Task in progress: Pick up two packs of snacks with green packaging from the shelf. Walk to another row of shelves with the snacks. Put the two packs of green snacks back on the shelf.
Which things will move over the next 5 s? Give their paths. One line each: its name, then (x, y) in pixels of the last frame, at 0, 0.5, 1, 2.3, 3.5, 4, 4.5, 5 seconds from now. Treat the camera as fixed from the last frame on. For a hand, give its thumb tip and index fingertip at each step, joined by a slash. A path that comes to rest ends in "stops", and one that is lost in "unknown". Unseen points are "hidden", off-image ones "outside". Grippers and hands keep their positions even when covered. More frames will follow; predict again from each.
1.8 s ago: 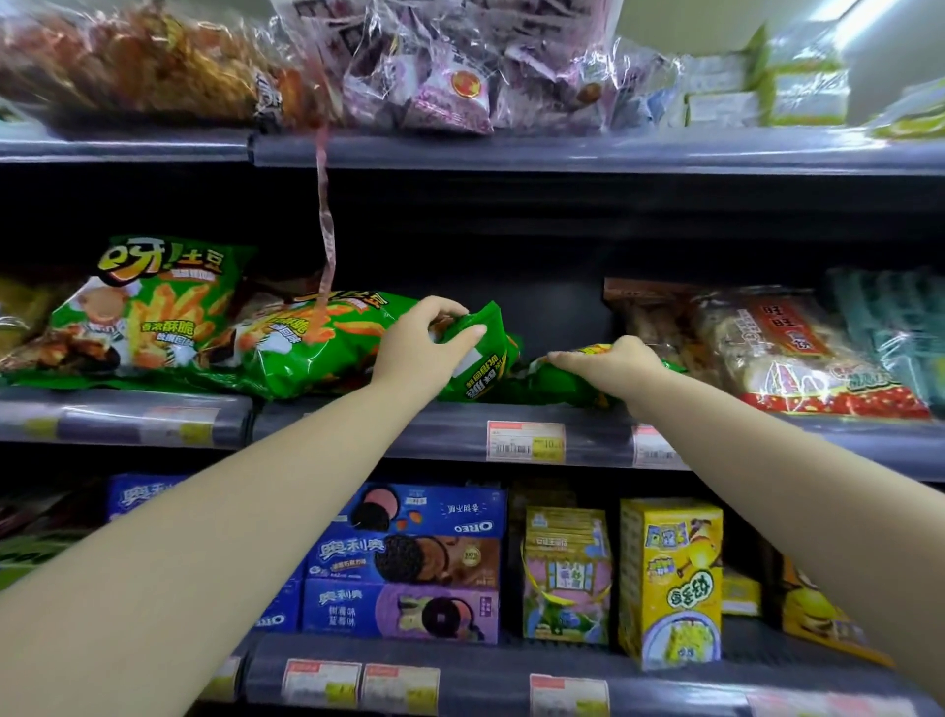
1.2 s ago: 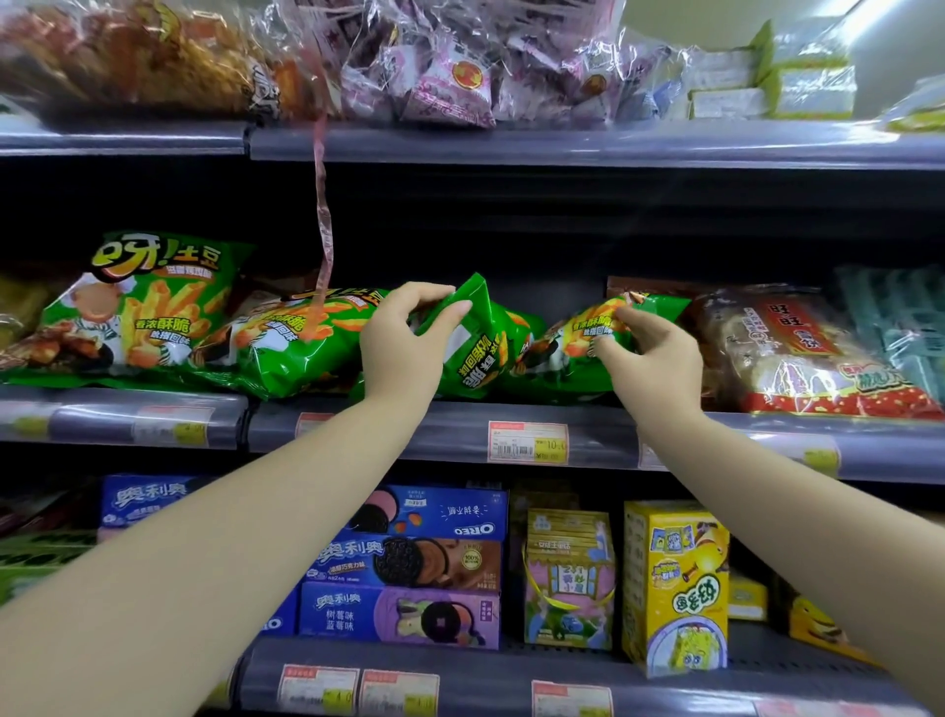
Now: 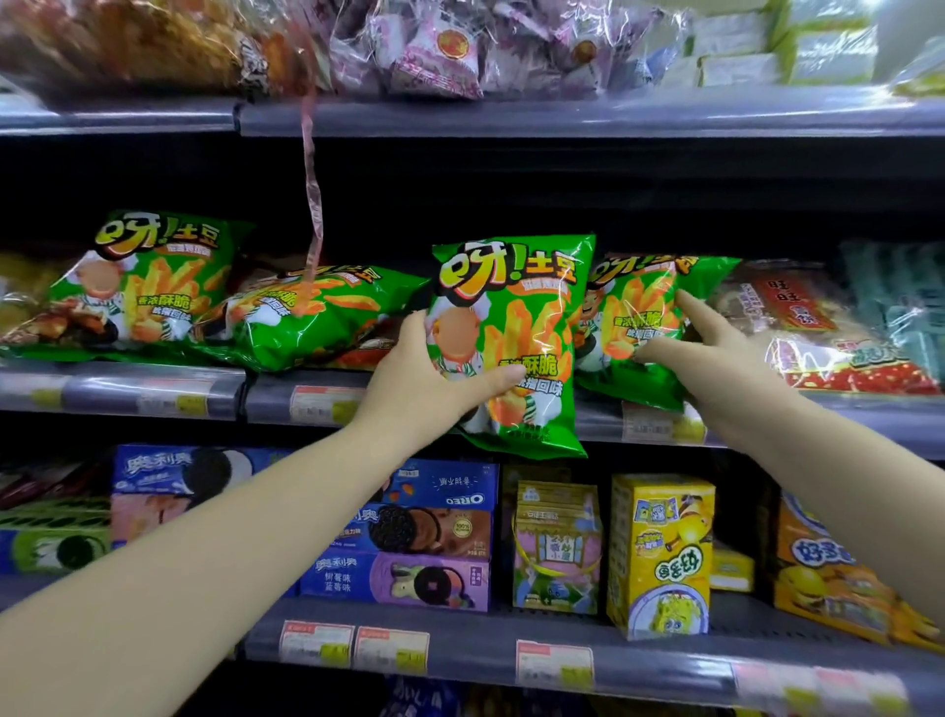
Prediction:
green potato snack bag: (509, 340) hidden hidden outside outside outside outside outside
green potato snack bag: (644, 325) hidden hidden outside outside outside outside outside

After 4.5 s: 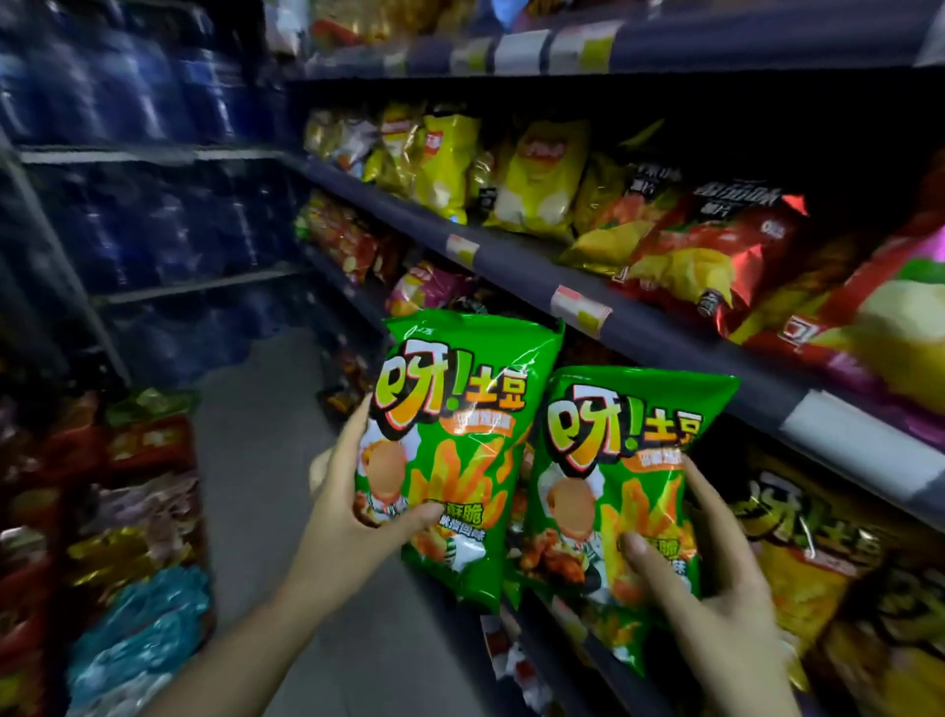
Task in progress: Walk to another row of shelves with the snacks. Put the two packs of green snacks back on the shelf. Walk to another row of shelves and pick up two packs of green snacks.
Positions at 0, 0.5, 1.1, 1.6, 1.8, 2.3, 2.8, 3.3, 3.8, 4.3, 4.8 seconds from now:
green potato snack bag: (453, 451) (481, 396) (512, 371) (547, 379) (550, 389) (565, 394) (562, 389) (552, 378) (552, 378) hidden hidden
green potato snack bag: (616, 491) (605, 480) (623, 452) (639, 447) (639, 459) (653, 465) (653, 465) (650, 465) (650, 465) (650, 465) hidden
left hand: (435, 519)/(365, 397) (472, 426)/(446, 362) (497, 392)/(495, 339) (532, 397)/(526, 349) (535, 408)/(527, 362) (556, 411)/(543, 364) (551, 405)/(543, 363) (531, 400)/(539, 368) (594, 556)/(624, 538) outside unknown
right hand: (629, 561)/(678, 464) (569, 499)/(621, 440) (570, 447)/(621, 416) (601, 443)/(641, 411) (603, 456)/(638, 425) (620, 460)/(662, 438) (619, 461)/(674, 447) (607, 468)/(659, 450) (663, 576)/(707, 579) unknown

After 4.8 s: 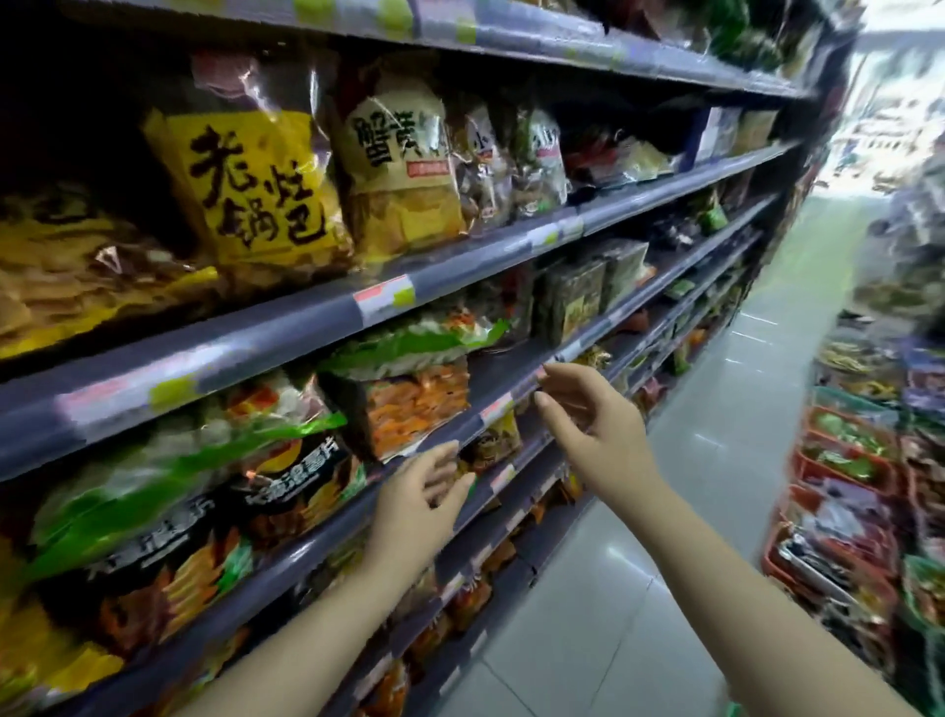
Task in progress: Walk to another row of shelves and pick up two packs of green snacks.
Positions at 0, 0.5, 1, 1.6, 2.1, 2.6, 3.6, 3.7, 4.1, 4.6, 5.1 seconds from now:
green potato snack bag: hidden hidden hidden hidden hidden (771, 34) (771, 34) (771, 34) (771, 34) (754, 30) (735, 30)
green potato snack bag: hidden hidden hidden hidden hidden (772, 54) (772, 54) (772, 54) (772, 54) (752, 49) (754, 50)
left hand: (471, 474)/(462, 438) (617, 368)/(612, 347) (694, 299)/(681, 287) (707, 248)/(700, 240) (729, 229)/(726, 219) (745, 192)/(734, 186) (779, 115)/(768, 105) (772, 102)/(772, 91) (779, 55)/(768, 44) (767, 20)/outside (739, 37)/(720, 40)
right hand: (538, 396)/(539, 369) (684, 316)/(684, 303) (751, 254)/(747, 244) (742, 215)/(743, 205) (762, 196)/(758, 191) (762, 165)/(754, 160) (792, 96)/(784, 90) (797, 82)/(791, 77) (797, 49)/(791, 40) (775, 37)/(774, 27) (767, 41)/(763, 60)

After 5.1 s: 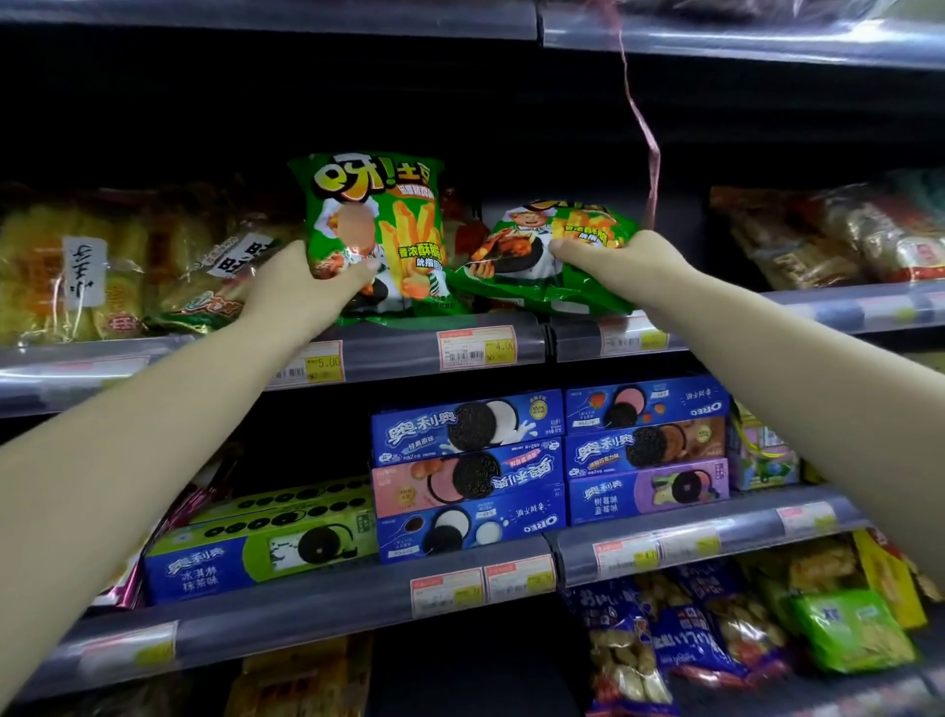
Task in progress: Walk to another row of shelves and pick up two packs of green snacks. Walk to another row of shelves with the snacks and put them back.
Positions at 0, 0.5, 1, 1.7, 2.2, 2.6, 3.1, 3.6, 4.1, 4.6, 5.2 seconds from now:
green potato snack bag: (378, 239) (279, 437) outside hidden hidden hidden hidden hidden hidden hidden outside
green potato snack bag: (554, 259) (563, 236) (342, 629) outside hidden hidden hidden hidden hidden hidden outside
right hand: (552, 237)/(600, 277) (593, 319)/(642, 227) outside/(420, 606) unknown

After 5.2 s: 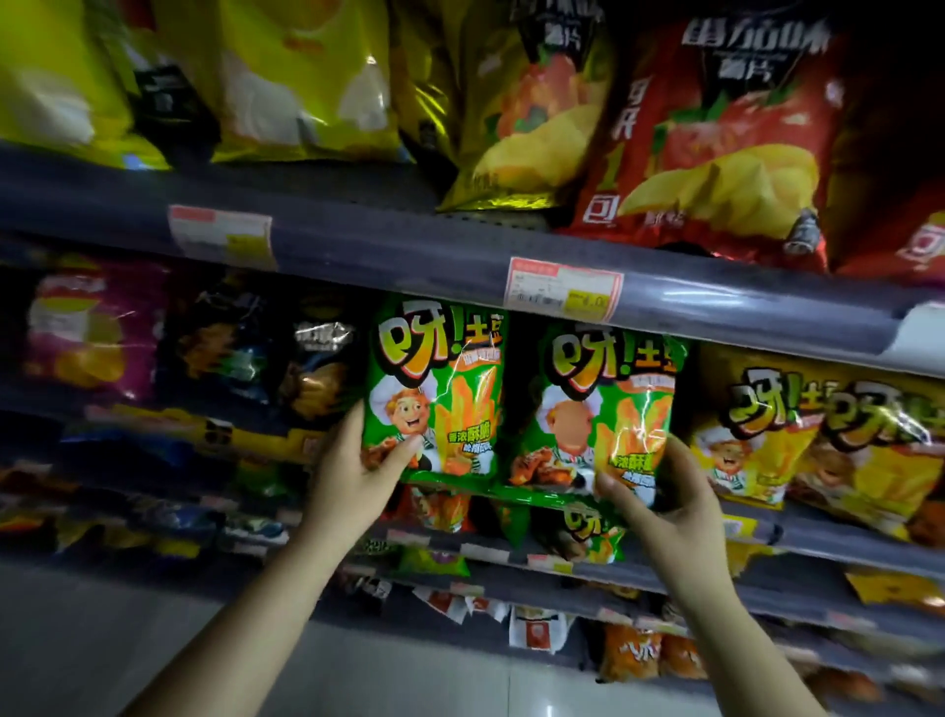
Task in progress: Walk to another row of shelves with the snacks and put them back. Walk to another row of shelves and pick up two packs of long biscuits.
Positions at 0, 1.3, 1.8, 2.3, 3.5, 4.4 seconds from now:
green potato snack bag: (436, 392) (465, 384) (471, 384) (468, 387) (460, 379) hidden
green potato snack bag: (602, 414) (584, 405) (598, 403) (594, 406) (603, 405) hidden
left hand: (420, 439)/(398, 396) (447, 424)/(423, 376) (452, 423)/(428, 376) (444, 437)/(425, 380) (576, 586)/(587, 545) outside
right hand: (602, 483)/(632, 431) (582, 451)/(626, 409) (589, 449)/(644, 414) (591, 468)/(639, 415) (750, 601)/(773, 558) outside

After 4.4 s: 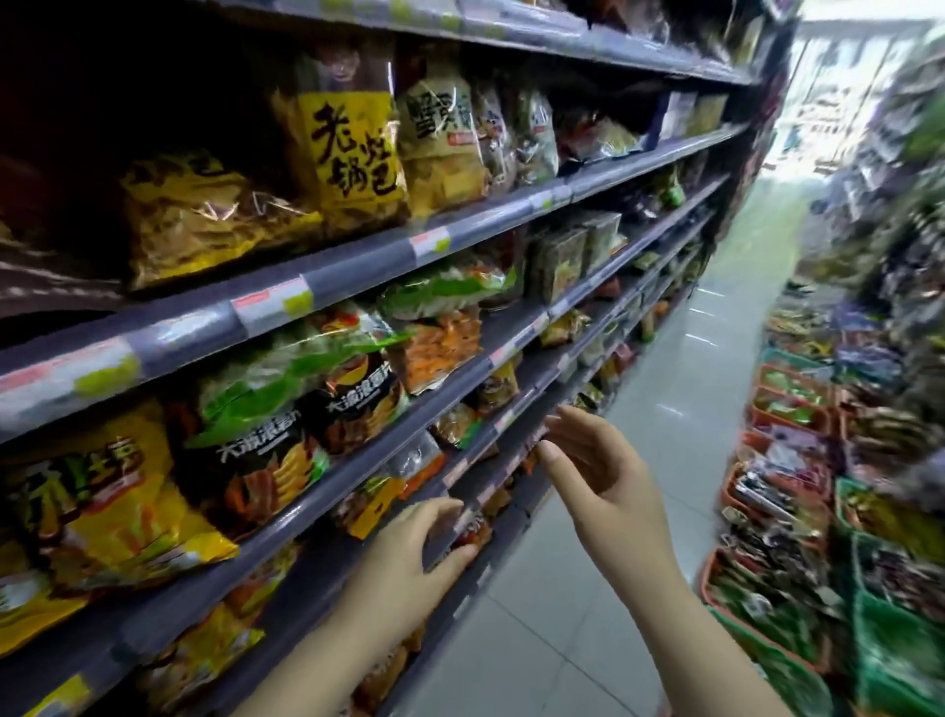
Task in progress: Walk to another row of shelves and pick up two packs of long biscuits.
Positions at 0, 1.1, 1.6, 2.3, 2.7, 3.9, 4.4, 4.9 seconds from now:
left hand: (477, 541)/(470, 499) (573, 334)/(563, 318) (672, 298)/(656, 289) (674, 241)/(665, 235) (661, 234)/(652, 225) (645, 265)/(625, 264) (585, 334)/(572, 324) (506, 334)/(479, 331)
right hand: (547, 449)/(548, 408) (633, 251)/(625, 241) (715, 227)/(704, 216) (704, 200)/(695, 195) (700, 191)/(687, 192) (669, 213)/(645, 211) (596, 257)/(581, 244) (526, 249)/(505, 246)

